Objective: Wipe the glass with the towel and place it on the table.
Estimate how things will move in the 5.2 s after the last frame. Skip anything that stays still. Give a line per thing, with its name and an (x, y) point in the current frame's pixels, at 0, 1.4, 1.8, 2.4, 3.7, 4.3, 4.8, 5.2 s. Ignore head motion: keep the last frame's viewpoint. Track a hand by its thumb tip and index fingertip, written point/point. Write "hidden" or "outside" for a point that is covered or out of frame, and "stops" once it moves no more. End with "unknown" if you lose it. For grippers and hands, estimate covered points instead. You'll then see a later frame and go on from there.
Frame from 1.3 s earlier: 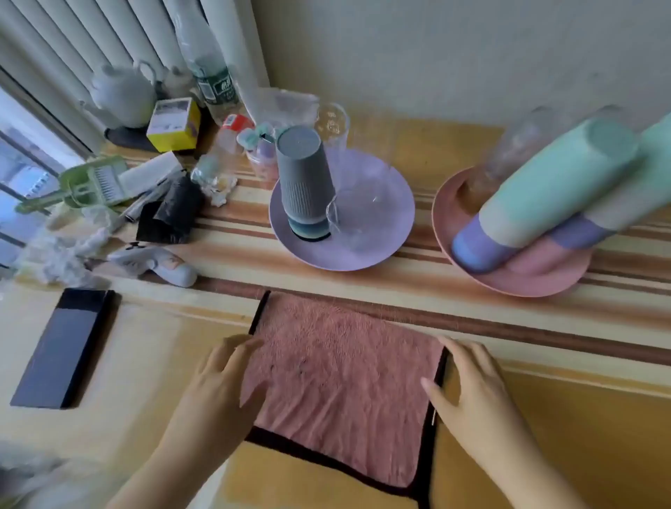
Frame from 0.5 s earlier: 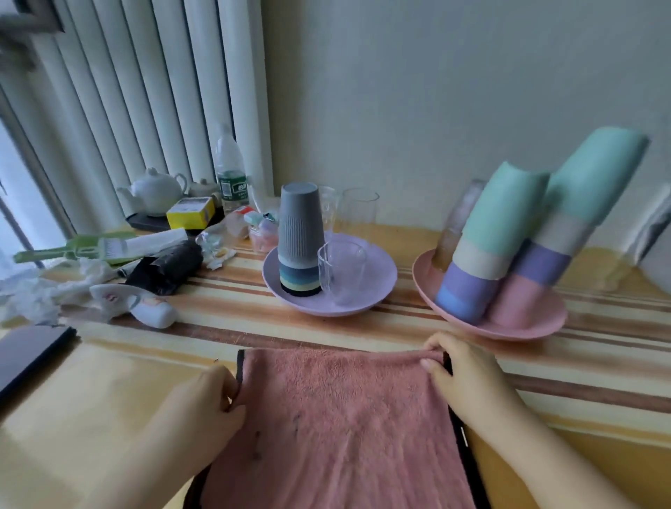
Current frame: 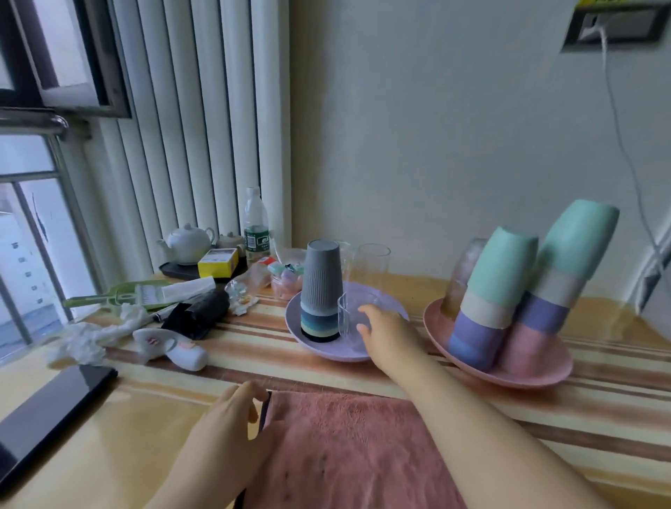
pink towel with black trim: (351, 462) (448, 433) (410, 389) (411, 406) (418, 422) (425, 421) (423, 418) (419, 420)
short faceted clear glass: (354, 318) (359, 375) (392, 358) (393, 371) (401, 375) (393, 382) (400, 384) (401, 390)
left hand: (284, 415)/(270, 399) (393, 390)/(361, 355) (423, 381)/(422, 367) (393, 347)/(390, 333) (421, 378)/(417, 372) (384, 339)/(397, 344) (412, 376)/(419, 369) (390, 345)/(414, 350)
right hand: (363, 322)/(363, 310) (483, 336)/(472, 327) (407, 372)/(405, 337) (428, 369)/(430, 350) (442, 373)/(446, 338) (446, 365)/(436, 342) (448, 367)/(434, 335) unknown

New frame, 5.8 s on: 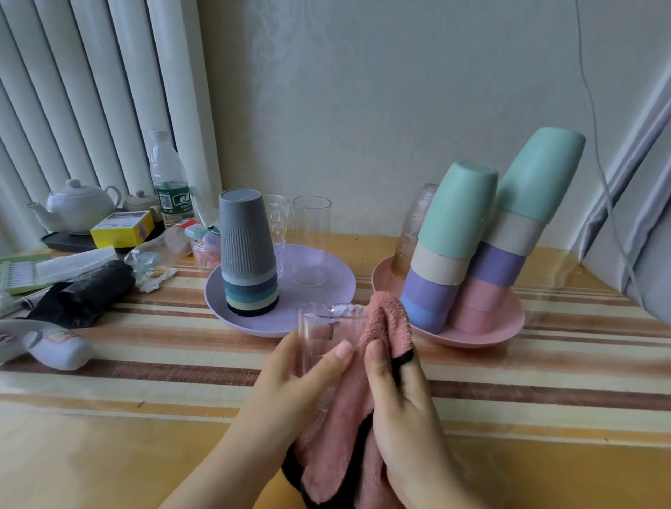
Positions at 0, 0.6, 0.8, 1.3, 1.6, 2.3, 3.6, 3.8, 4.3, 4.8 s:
pink towel with black trim: (348, 415) (382, 394) (344, 373) (381, 409) (345, 414) (336, 432) hidden hidden (359, 422) (331, 429)
short faceted clear glass: (330, 352) (328, 343) (315, 341) (347, 360) (318, 338) (319, 356) (321, 317) (347, 355) (343, 340) (325, 327)
left hand: (354, 356)/(354, 338) (304, 309)/(352, 322) (329, 322)/(363, 325) (332, 329)/(376, 342) (288, 310)/(362, 346) (299, 318)/(328, 332) (322, 320)/(341, 326) (375, 360)/(362, 349) (331, 357)/(350, 333) (346, 359)/(340, 337)
right hand: (373, 346)/(373, 308) (409, 325)/(413, 299) (331, 359)/(346, 295) (392, 321)/(383, 304) (367, 348)/(367, 311) (335, 370)/(333, 314) unknown

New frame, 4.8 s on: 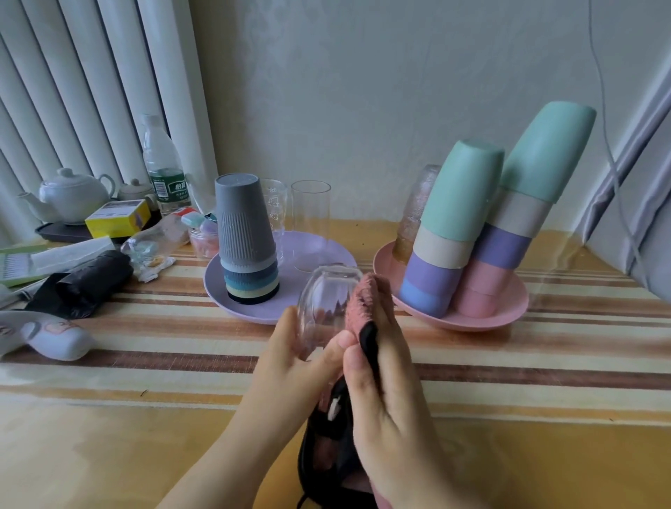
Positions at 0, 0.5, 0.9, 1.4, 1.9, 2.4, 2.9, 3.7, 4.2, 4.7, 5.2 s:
pink towel with black trim: (335, 415) (368, 417) (364, 409) (355, 410) (346, 416) (340, 380) (361, 390) (377, 346) (372, 367) (371, 380) (390, 389)
short faceted clear glass: (327, 313) (354, 343) (342, 328) (291, 305) (160, 279) (175, 270) stops
tall plain clear glass: (310, 222) (310, 222) (310, 222) (310, 222) (310, 222) (310, 222) (310, 222) (311, 208) (323, 211) (301, 321) (357, 391)
left hand: (349, 344)/(343, 322) (348, 327)/(373, 337) (370, 353)/(360, 317) (327, 329)/(286, 286) (186, 300)/(152, 289) (198, 289)/(165, 270) (269, 293)/(274, 263) (333, 213)/(284, 220) (342, 204)/(305, 202) (291, 285)/(305, 284) (362, 334)/(373, 343)
right hand: (350, 342)/(364, 278) (395, 318)/(356, 304) (375, 322)/(373, 285) (364, 332)/(353, 315) (359, 334)/(352, 313) (356, 338)/(358, 317) (382, 319)/(378, 291) (406, 322)/(408, 291) (404, 312)/(408, 291) (413, 313)/(398, 272) (374, 319)/(368, 289)

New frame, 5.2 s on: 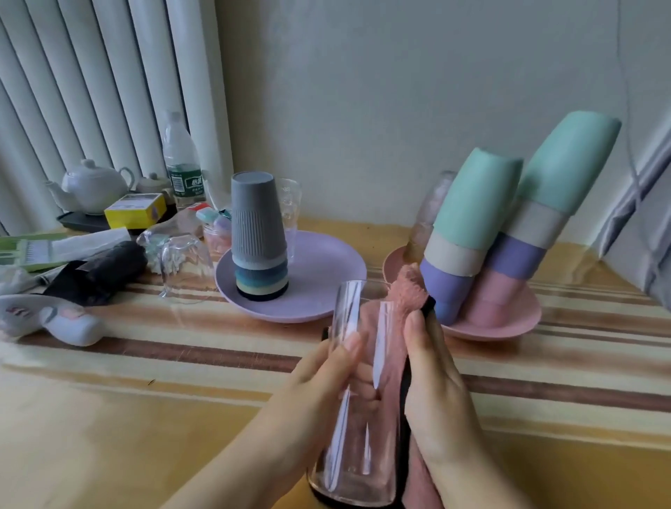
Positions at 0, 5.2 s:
pink towel with black trim: (396, 394) (377, 397)
tall plain clear glass: (362, 394) (354, 347)
left hand: (370, 337)/(380, 347) (368, 415)/(351, 311)
right hand: (383, 323)/(378, 292) (404, 341)/(395, 281)

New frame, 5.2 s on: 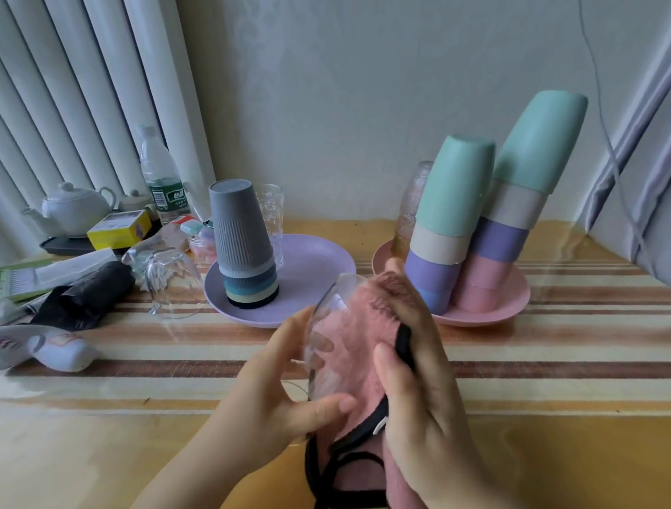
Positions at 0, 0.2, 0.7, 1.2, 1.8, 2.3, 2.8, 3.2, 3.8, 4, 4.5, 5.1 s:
pink towel with black trim: (362, 394) (371, 405) (346, 408) (321, 411) (339, 411) (339, 405) (335, 403) (333, 408) (344, 419) (348, 410) (359, 381) (369, 393)
tall plain clear glass: (335, 346) (337, 352) (339, 339) (299, 313) (171, 292) (102, 290) (107, 280) (127, 292) (118, 279) stops
clear glass with Hello Kitty print: (269, 220) (269, 220) (269, 220) (269, 220) (269, 220) (269, 220) (269, 220) (269, 220) (269, 220) (269, 220) (284, 251) (326, 230)
left hand: (358, 412)/(335, 310) (348, 420)/(330, 309) (356, 392)/(343, 302) (275, 312)/(303, 293) (225, 301)/(166, 279) (143, 295)/(91, 274) (145, 292)/(99, 268) (164, 306)/(116, 274) (195, 323)/(178, 314) (287, 270)/(301, 268) (277, 204)/(286, 207) (304, 196)/(312, 201)
right hand: (385, 336)/(371, 277) (378, 318)/(347, 297) unknown

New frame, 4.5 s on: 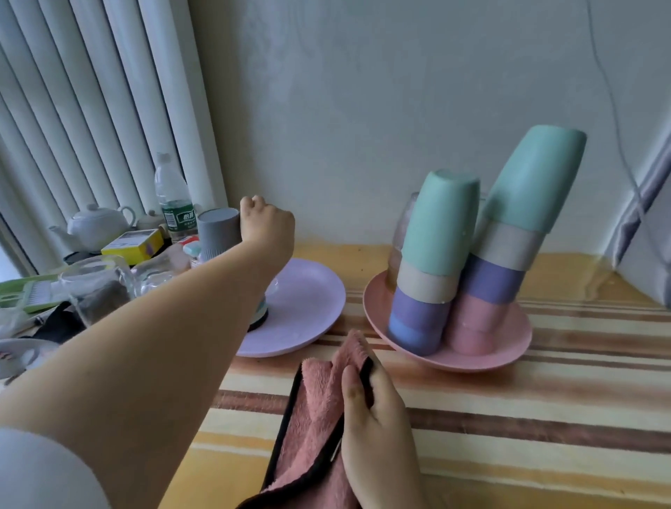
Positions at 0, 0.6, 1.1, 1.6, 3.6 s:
pink towel with black trim: (315, 430) (331, 441) (340, 430) (316, 483) (344, 479)
clear glass with Hello Kitty print: (273, 278) (315, 260) (278, 323) (289, 414) (300, 423)
left hand: (267, 232)/(276, 235) (293, 225)/(301, 230) (263, 263)/(262, 264) (280, 369)/(268, 329) (281, 407)/(322, 369)
right hand: (345, 364)/(348, 330) (368, 362)/(358, 346) (407, 339)/(409, 313) (330, 372)/(343, 321) (370, 348)/(320, 352)

